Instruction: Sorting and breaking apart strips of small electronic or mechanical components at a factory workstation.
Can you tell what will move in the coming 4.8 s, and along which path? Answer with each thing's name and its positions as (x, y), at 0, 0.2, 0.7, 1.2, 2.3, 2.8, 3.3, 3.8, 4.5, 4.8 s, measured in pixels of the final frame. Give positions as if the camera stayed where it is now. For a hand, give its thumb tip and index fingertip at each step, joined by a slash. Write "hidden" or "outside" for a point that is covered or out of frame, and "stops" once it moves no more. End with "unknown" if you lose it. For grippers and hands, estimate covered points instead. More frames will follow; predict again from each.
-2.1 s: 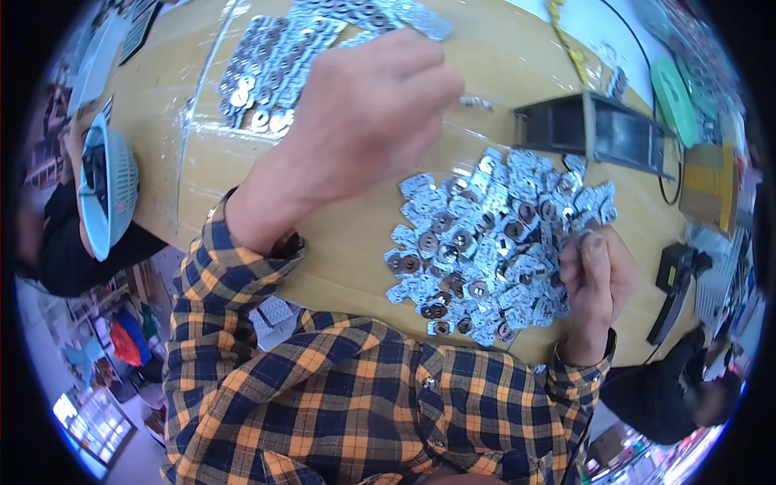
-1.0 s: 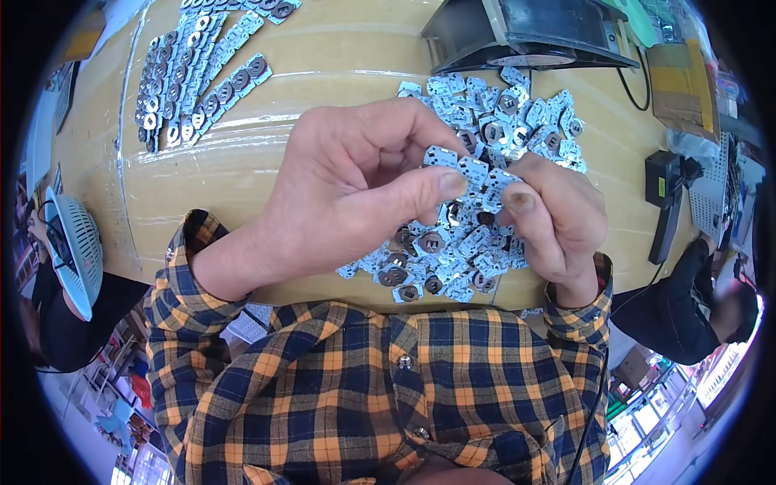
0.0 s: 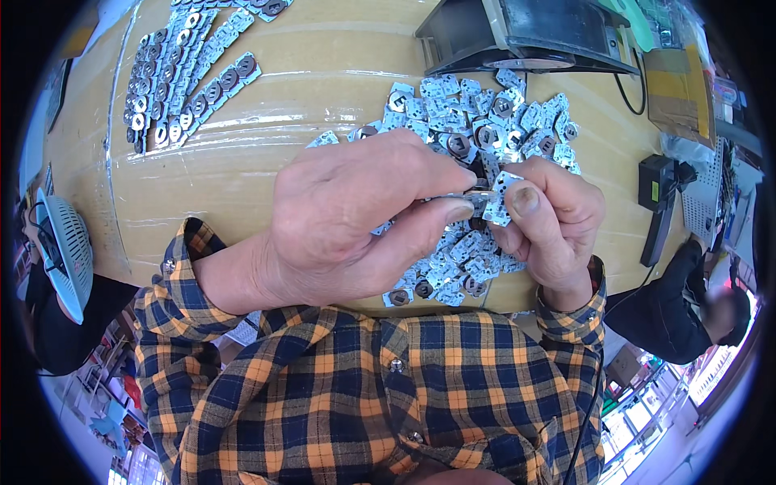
short circuit board strip: (461, 196) (462, 193) (460, 191) (474, 196) (468, 192) (472, 203) (474, 185) (484, 202) (488, 234) (500, 216)
left hand: (447, 210)/(468, 178) (441, 204)/(462, 172) (448, 215)/(476, 187) (458, 206)/(472, 183) (440, 201)/(466, 168) (456, 214)/(479, 179) (446, 204)/(468, 170) (458, 205)/(473, 175) (474, 249)/(488, 225) (479, 236)/(488, 193)
right hand: (518, 179)/(498, 203) (517, 187)/(502, 215) (534, 162)/(517, 198) (495, 201)/(492, 204) (511, 185)/(497, 214) (526, 179)/(511, 214) (525, 196)/(508, 196) (517, 201)/(511, 213) (506, 217)/(493, 242) (516, 198)/(497, 224)

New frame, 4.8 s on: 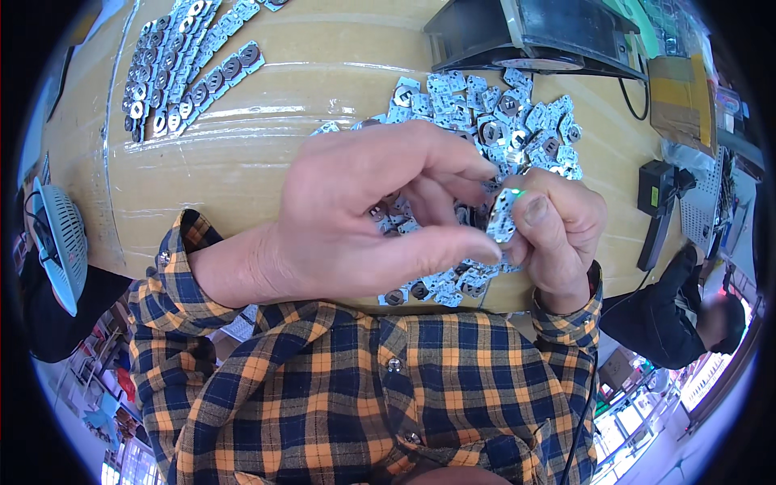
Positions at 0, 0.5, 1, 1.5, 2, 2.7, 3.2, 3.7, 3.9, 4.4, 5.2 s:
pile of small circuit boards: (475, 176) (475, 176) (460, 184) (469, 170) (526, 148) (592, 280) (552, 93) (484, 76) (495, 95) (490, 136) (480, 155)
left hand: (482, 234)/(492, 191) (455, 246)/(479, 164) (427, 297)/(445, 170) (476, 293)/(505, 186) (550, 249)/(612, 181) (558, 333)/(603, 312) (568, 339)/(586, 331) (425, 166)/(370, 49) (470, 240)/(463, 130) (486, 245)/(498, 142) (494, 243)/(496, 136)
right hand: (520, 197)/(499, 223) (612, 169)/(575, 186) (591, 199)/(581, 186) (604, 183)/(590, 189) (607, 188)/(599, 177) (627, 303)/(614, 301) (646, 278)/(634, 277) (595, 115)/(597, 126) (595, 125)/(598, 132) (547, 163)/(554, 160) (541, 159)/(547, 155)

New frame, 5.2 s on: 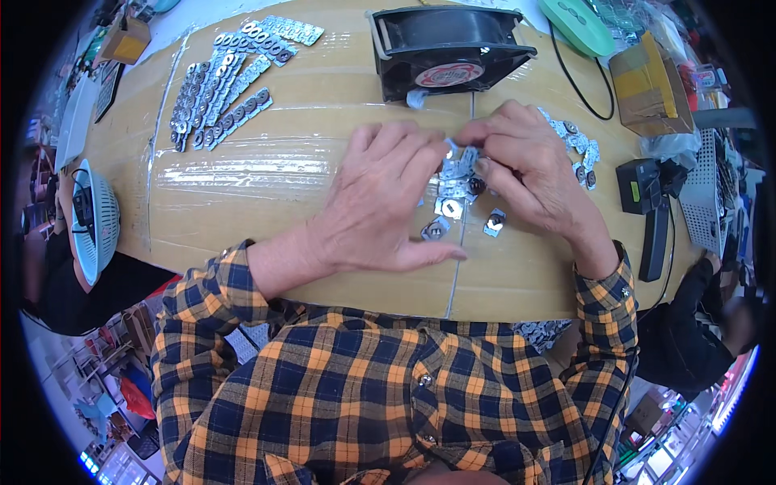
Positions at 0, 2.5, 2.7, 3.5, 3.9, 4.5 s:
pile of small circuit boards: (458, 182) (536, 323) stops
long circuit board strip: (500, 38) (500, 38) (500, 38) outside (362, 34) (275, 170)
left hand: (457, 246)/(441, 147) (601, 236)/(626, 217) (591, 175)/(620, 165) outside (553, 11)/outside (260, 148)/(237, 169)
right hand: (494, 165)/(502, 162) (608, 303)/(597, 295) (609, 300)/(598, 292) (509, 300)/(510, 302) (510, 325)/(508, 327) (536, 264)/(538, 260)

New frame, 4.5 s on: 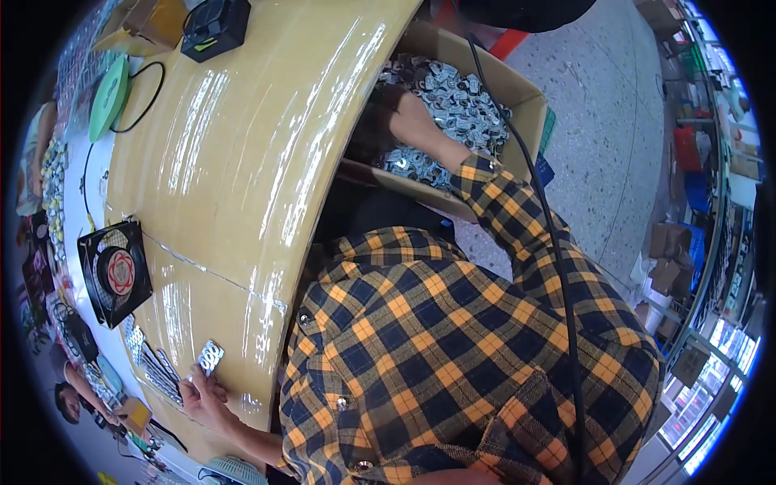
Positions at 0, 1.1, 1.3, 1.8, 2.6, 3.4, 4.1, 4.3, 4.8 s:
long circuit board strip: (206, 361) (227, 331) (221, 326) (211, 323) (204, 313) (227, 332) (187, 325) (189, 308) (192, 310)
left hand: (191, 366)/(203, 383) (206, 358)/(204, 343) (201, 357)/(199, 339) (209, 361)/(194, 349) (230, 361)/(198, 362) (215, 374)/(203, 376) (167, 354)/(157, 349) (165, 330)/(174, 324) (175, 327)/(166, 319)
right hand: (383, 109)/(385, 102) (182, 320)/(212, 314) (177, 320)/(204, 315) (173, 327)/(199, 325) (217, 354)/(245, 361) (193, 319)/(224, 315) (156, 320)/(180, 311) (149, 301)/(172, 294) (153, 277)/(178, 279)

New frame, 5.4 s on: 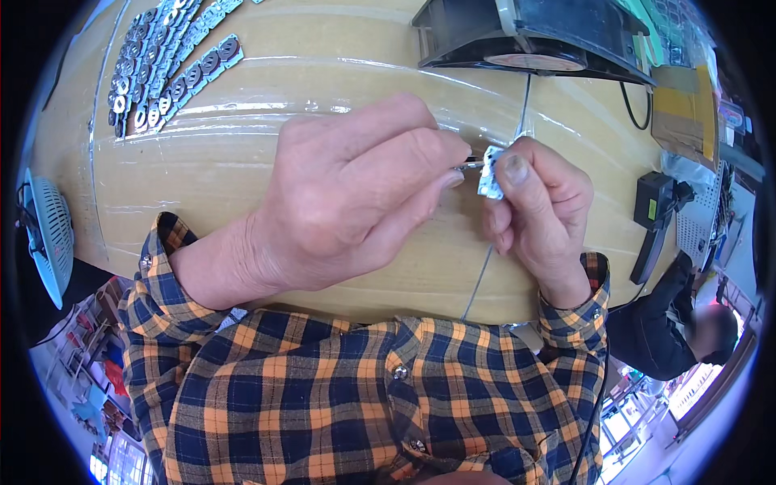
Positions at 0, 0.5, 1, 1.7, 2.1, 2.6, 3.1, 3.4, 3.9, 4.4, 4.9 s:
long circuit board strip: (461, 165) (461, 158) (418, 163) (433, 181) (411, 176) (456, 179) (409, 147) (456, 192) (439, 189) (438, 184) (481, 191)
small circuit board: (491, 172) (488, 173) (483, 182) (463, 198) (449, 208) stops
small circuit board: hidden hidden hidden hidden (494, 172) (486, 183) (485, 177) (491, 223) stops
small circuit board: hidden hidden hidden hidden hidden hidden hidden hidden hidden (517, 201) (506, 184)
left hand: (415, 169)/(457, 147) (418, 163)/(448, 142) (423, 176)/(442, 157) (451, 195)/(455, 180) (443, 179)/(460, 152) (425, 179)/(462, 161) (424, 164)/(454, 141) (431, 189)/(468, 183) (461, 208)/(478, 178) (475, 211)/(471, 192) (440, 191)/(481, 170)
right hand: (511, 153)/(494, 193) (505, 156)/(490, 195) (508, 162)/(502, 184) (481, 203)/(485, 202) (513, 155)/(503, 198) (500, 172)/(498, 208) (486, 178)/(497, 194) (514, 178)/(512, 194) (488, 205)/(492, 211) (524, 176)/(502, 214) (532, 165)/(513, 198)

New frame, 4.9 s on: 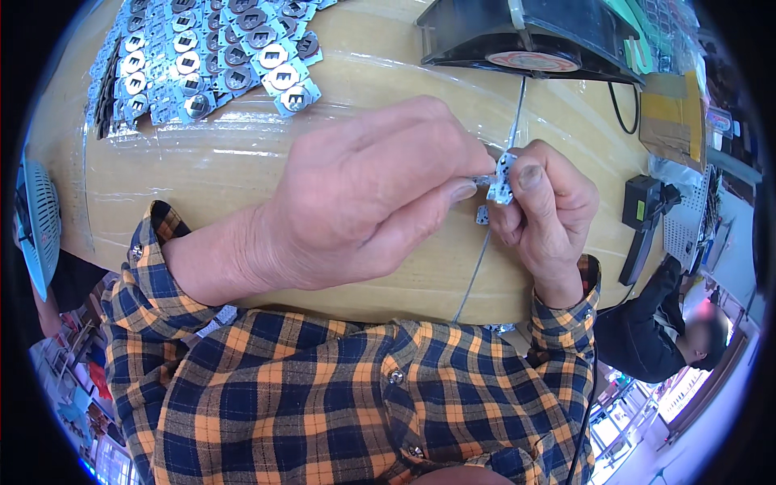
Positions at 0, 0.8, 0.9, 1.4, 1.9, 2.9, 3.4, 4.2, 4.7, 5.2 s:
long circuit board strip: (480, 181) (454, 159) (466, 172) (459, 171) (455, 201) (480, 173) (475, 171) (466, 196) (465, 183) (465, 181)
small circuit board: (502, 178) (487, 193) (486, 199) hidden hidden hidden hidden hidden hidden hidden
left hand: (440, 182)/(481, 159) (432, 173)/(467, 154) (438, 173)/(472, 154) (438, 173)/(468, 156) (472, 198)/(466, 194) (436, 176)/(479, 153) (447, 174)/(482, 152) (458, 198)/(475, 184) (460, 189)/(476, 170) (443, 182)/(472, 164)
right hand: (528, 159)/(508, 193) (516, 169)/(505, 193) (503, 179)/(501, 197) (491, 189)/(491, 197) (515, 181)/(497, 219) (518, 177)/(499, 207) (506, 184)/(502, 194) (478, 199)/(485, 204) (530, 160)/(503, 208) (510, 169)/(498, 209)

